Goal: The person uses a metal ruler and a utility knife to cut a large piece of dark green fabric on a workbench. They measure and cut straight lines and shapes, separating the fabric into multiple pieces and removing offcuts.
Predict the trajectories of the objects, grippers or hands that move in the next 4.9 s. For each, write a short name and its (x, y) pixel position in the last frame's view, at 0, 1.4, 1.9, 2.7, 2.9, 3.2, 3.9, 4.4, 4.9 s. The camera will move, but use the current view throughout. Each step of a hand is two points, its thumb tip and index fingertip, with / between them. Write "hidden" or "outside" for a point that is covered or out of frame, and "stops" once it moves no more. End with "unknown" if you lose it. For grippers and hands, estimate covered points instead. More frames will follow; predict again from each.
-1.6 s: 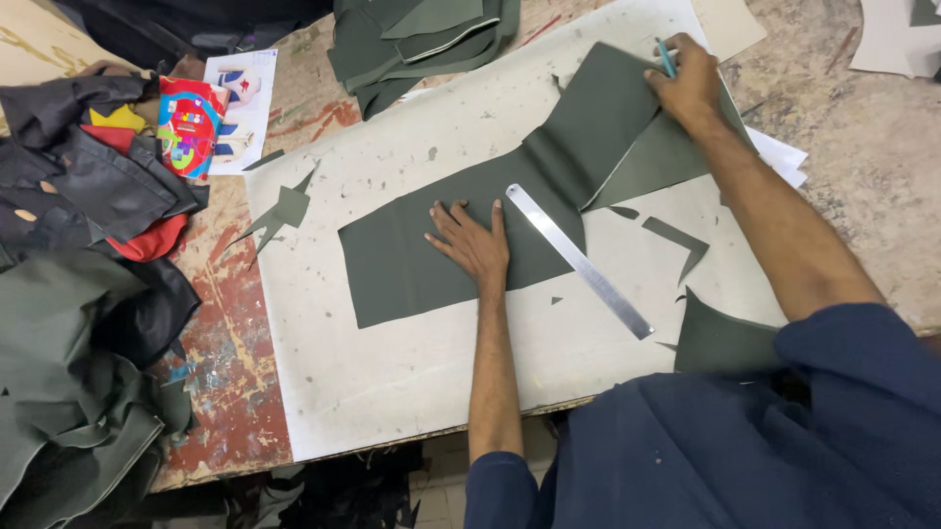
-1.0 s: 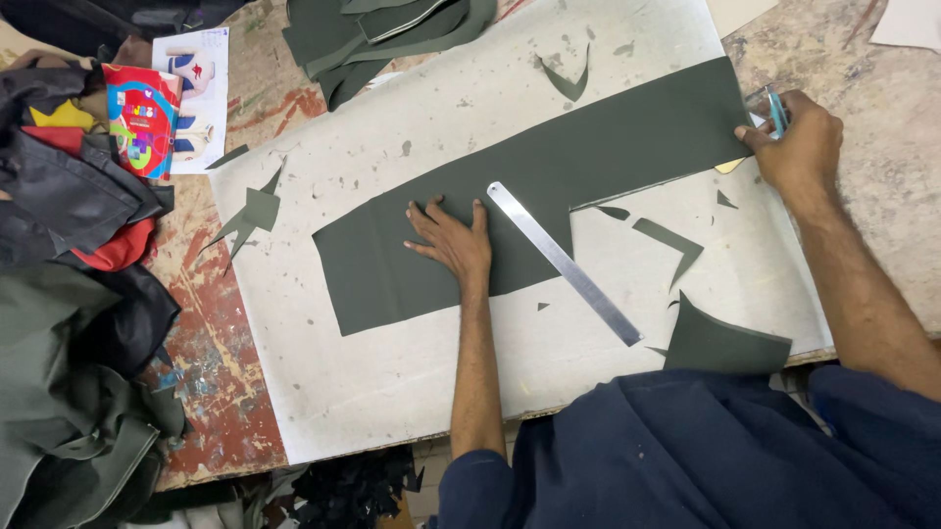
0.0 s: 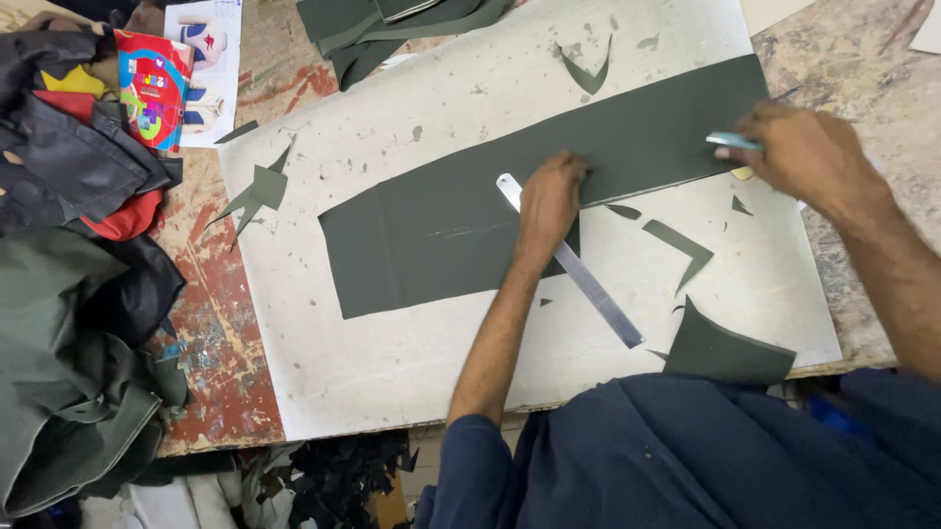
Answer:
large dark green fabric piece: (529, 165) (561, 190) (562, 196) (559, 199) (558, 191) (554, 192) (553, 192) (523, 192) (421, 197)
metal ruler: (572, 263) (572, 263) (572, 263) (572, 263) (572, 263) (572, 263) (572, 263) (572, 263) (526, 287)
teal utility knife: (737, 143) (750, 146) (763, 142) (766, 142) (773, 143) (777, 138) (784, 116) (684, 126) (610, 307)
left hand: (575, 171)/(584, 158) (549, 185)/(560, 170) (546, 188)/(562, 172) (542, 193)/(558, 179) (524, 188)/(540, 168) (501, 194)/(512, 180) (451, 198)/(467, 175) (395, 215)/(381, 169) (375, 281)/(322, 280)
right hand: (729, 155)/(736, 131) (760, 132)/(751, 131) (773, 137)/(757, 136) (779, 133)/(758, 132) (779, 132)/(761, 134) (790, 134)/(766, 132) (772, 136)/(745, 121) (666, 193)/(665, 169) (604, 315)/(609, 290)

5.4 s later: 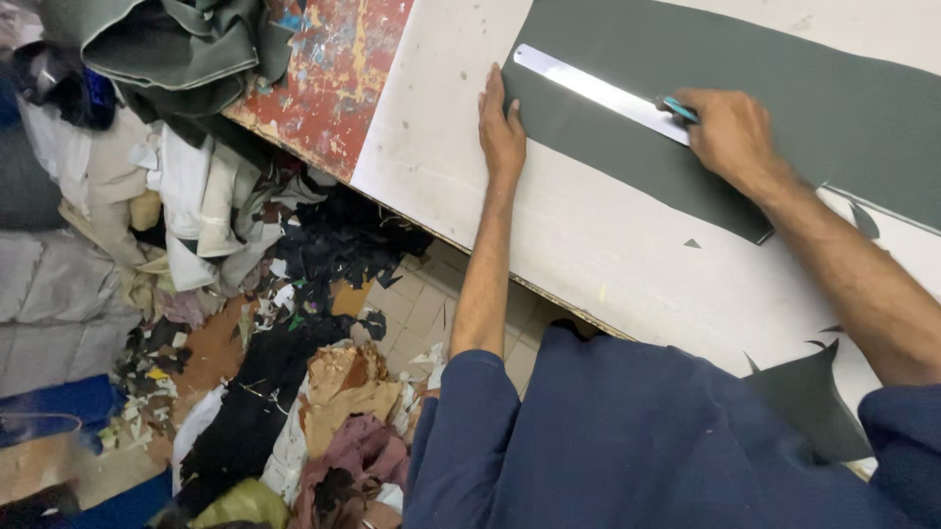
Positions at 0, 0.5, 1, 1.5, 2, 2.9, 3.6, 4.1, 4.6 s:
metal ruler: (625, 103) (622, 85) (617, 86) (618, 82) (609, 83) (609, 83) (600, 81) stops
teal utility knife: (681, 110) (684, 113) (699, 117) (702, 113) (697, 114) (718, 118) (846, 82) (757, 86) (721, 106)
left hand: (513, 103)/(495, 67) (492, 58)/(485, 46) (500, 52)/(498, 44) (500, 53)/(500, 45) (585, 83)/(537, 65) (636, 95)/(544, 58) (639, 88)/(544, 54) (642, 84)/(562, 41) (641, 86)/(563, 45)
right hand: (693, 120)/(675, 97) (696, 119)/(679, 94) (698, 122)/(685, 104) (710, 121)/(688, 102) (696, 120)/(683, 105) (701, 123)/(704, 108) (849, 101)/(847, 79) (739, 104)/(749, 76) (707, 112)/(709, 102)

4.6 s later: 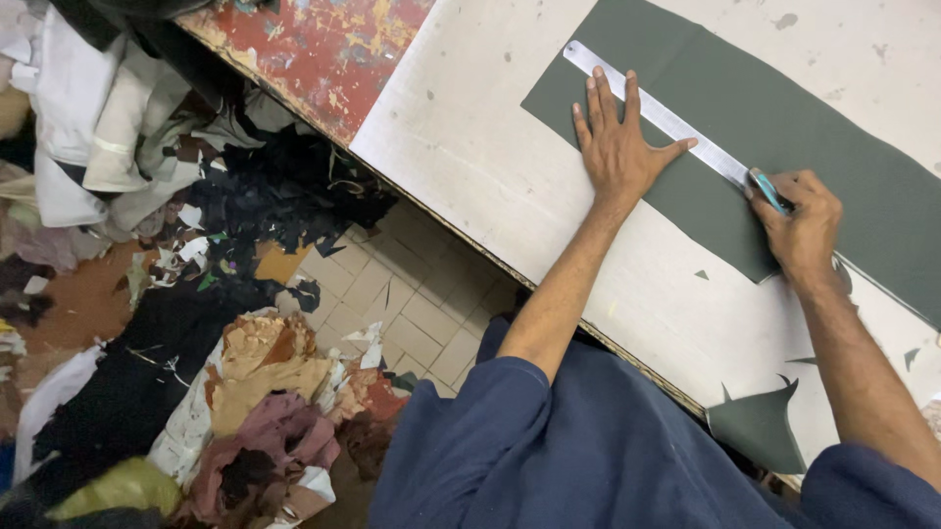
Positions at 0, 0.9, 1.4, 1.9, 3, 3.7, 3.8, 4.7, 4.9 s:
metal ruler: (662, 118) (662, 118) (662, 118) (662, 118) (662, 118) (734, 275) (724, 278) (733, 299) (733, 299)
teal utility knife: (767, 191) (726, 90) hidden hidden (810, 242) (820, 253) (816, 252) (810, 240) (806, 244)
left hand: (696, 144)/(631, 73) (684, 149)/(597, 71) (669, 155)/(593, 85) (669, 159)/(601, 93) (665, 157)/(617, 89) (732, 308)/(747, 296) (725, 310)/(737, 303) (751, 298)/(818, 229) (728, 311)/(813, 232)
right hand: (751, 192)/(756, 182) (746, 115)/(758, 105) (595, 60)/(605, 49) unknown

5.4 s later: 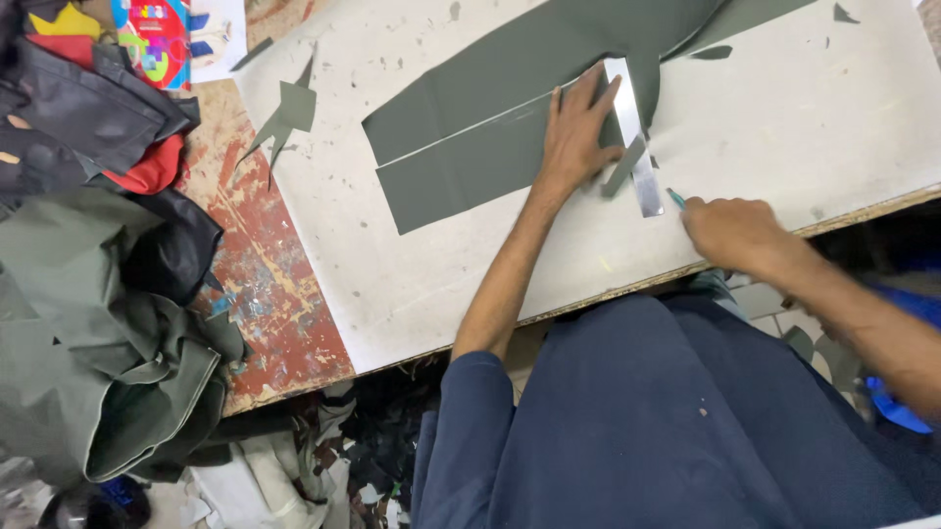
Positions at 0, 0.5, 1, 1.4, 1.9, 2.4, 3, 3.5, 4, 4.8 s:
large dark green fabric piece: (603, 32) (603, 32) (603, 32) (603, 32) (668, 15) (659, 37) (658, 21) (550, 279) (458, 199) (452, 189)
teal utility knife: (678, 200) (808, 124) stops
rectangular dark green fabric panel: (493, 159) (490, 159) (716, 11) outside outside outside outside hidden hidden hidden
left hand: (620, 156)/(603, 77) (571, 132)/(558, 101) (717, 42)/(700, 10) outside outside (558, 69)/(545, 33) (486, 171)/(491, 157) (267, 406)/(268, 383) (311, 179)/(313, 163) (388, 171)/(380, 165)
right hand: (698, 216)/(706, 220) (698, 146)/(684, 118) (676, 193)/(679, 108) outside outside (876, 14)/outside outside (741, 183)/(718, 171) (606, 194)/(622, 127) (607, 201)/(613, 179)

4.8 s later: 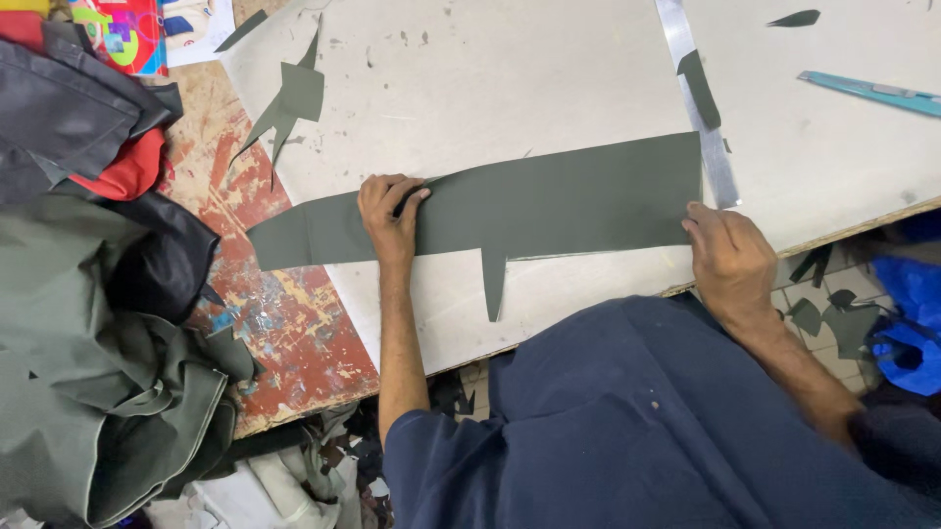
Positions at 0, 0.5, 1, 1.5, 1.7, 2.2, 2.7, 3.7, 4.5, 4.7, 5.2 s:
large dark green fabric piece: (500, 209) (489, 222) (476, 227) (478, 233) (479, 233) (488, 238) (631, 271) stops
metal ruler: (700, 103) (700, 103) (700, 103) (700, 103) (700, 103) (700, 103) (700, 103) (603, 175) (605, 226) stops
left hand: (426, 190)/(417, 183) (416, 210)/(408, 201) (398, 187)/(385, 186) (402, 194)/(386, 189) (402, 196)/(386, 186) (405, 202)/(384, 174) (521, 263)/(493, 197) (498, 254)/(441, 208) (480, 242)/(482, 232) (488, 246)/(488, 239) (499, 224)/(485, 228)
right hand: (685, 225)/(696, 203) (678, 234)/(711, 190) (684, 232)/(694, 217) (684, 234)/(693, 214) (685, 236)/(690, 212) (684, 238)/(691, 209) (708, 240)/(707, 209) (737, 174)/(709, 161) (709, 210)/(679, 205) (721, 225)/(691, 206) (725, 217)/(707, 202)

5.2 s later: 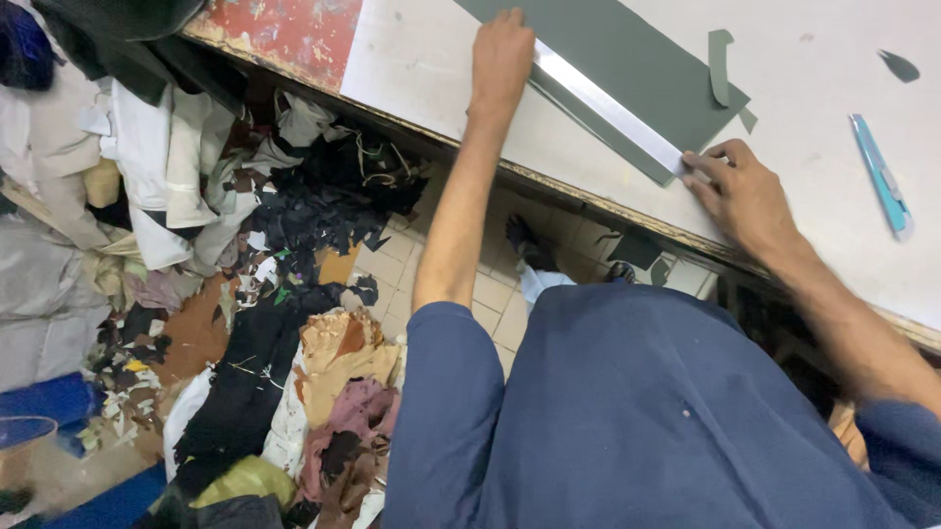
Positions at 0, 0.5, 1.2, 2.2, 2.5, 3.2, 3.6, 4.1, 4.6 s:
metal ruler: (606, 106) (595, 96) hidden (553, 88) (553, 88) (553, 88) (553, 88) (555, 95) outside
teal utility knife: (881, 176) (849, 141) hidden (687, 196) (690, 191) (699, 179) (704, 172) (671, 135) outside
left hand: (538, 52)/(525, 44) (600, 98)/(530, 28) (557, 69)/(533, 43) (570, 65)/(536, 20) (550, 54)/(512, 4) (567, 88)/(494, 5) (574, 86)/(500, 7) (456, 31)/(461, 4) (469, 37)/(456, 5)
right hand: (696, 180)/(696, 158) (852, 161)/(861, 151) (525, 57)/(502, 36) (727, 243)/(686, 190) (672, 174)/(638, 142) (625, 146)/(593, 120) (715, 192)/(709, 178) (654, 150)/(667, 143) outside

